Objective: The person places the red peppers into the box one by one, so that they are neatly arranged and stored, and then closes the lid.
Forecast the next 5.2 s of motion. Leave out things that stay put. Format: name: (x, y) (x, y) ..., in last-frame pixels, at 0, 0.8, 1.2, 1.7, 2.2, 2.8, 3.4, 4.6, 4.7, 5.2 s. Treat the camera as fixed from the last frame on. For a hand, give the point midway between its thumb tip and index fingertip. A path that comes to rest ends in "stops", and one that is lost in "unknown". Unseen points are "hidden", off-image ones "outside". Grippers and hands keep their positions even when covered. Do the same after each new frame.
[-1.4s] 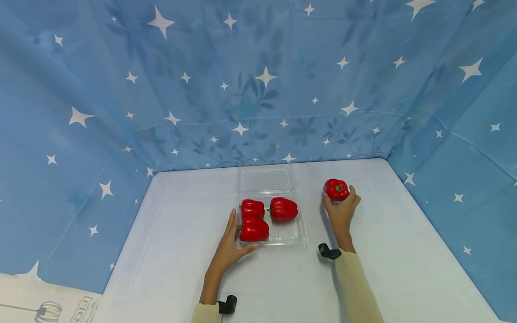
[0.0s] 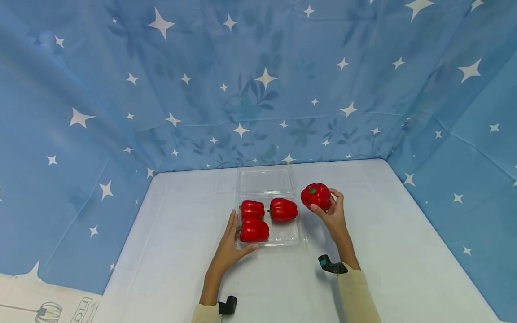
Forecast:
red bell pepper: (316, 197) (294, 216) (289, 222) (288, 227) stops
right hand: (324, 197) (300, 214) (292, 221) (287, 227) (288, 227) (284, 228) (285, 228) (295, 214) (297, 211) (308, 192)

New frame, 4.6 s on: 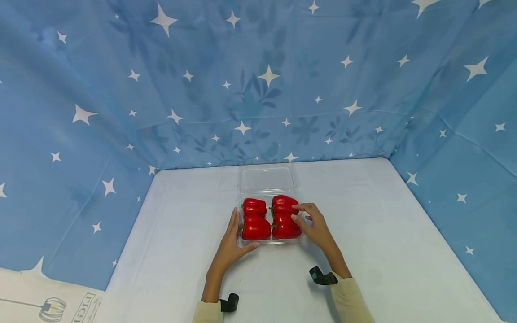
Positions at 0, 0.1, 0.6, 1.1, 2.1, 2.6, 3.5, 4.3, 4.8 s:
clear plastic box with hinged lid: (270, 205) (270, 205) (270, 205) (270, 206) (270, 200) (271, 206) (272, 216) stops
right hand: (297, 213) (299, 209) (310, 191) (303, 182) (304, 178) (307, 186) (309, 201) (312, 236) (311, 242)

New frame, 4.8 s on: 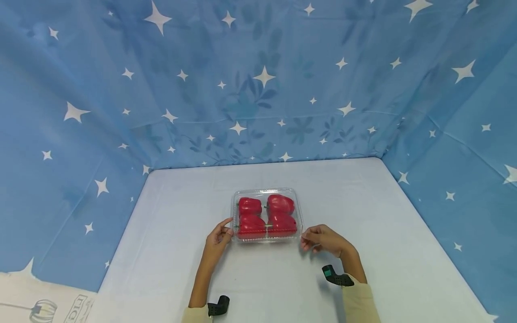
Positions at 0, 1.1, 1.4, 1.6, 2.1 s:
right hand: (306, 241) (308, 234) (305, 202) (295, 200) (290, 203)

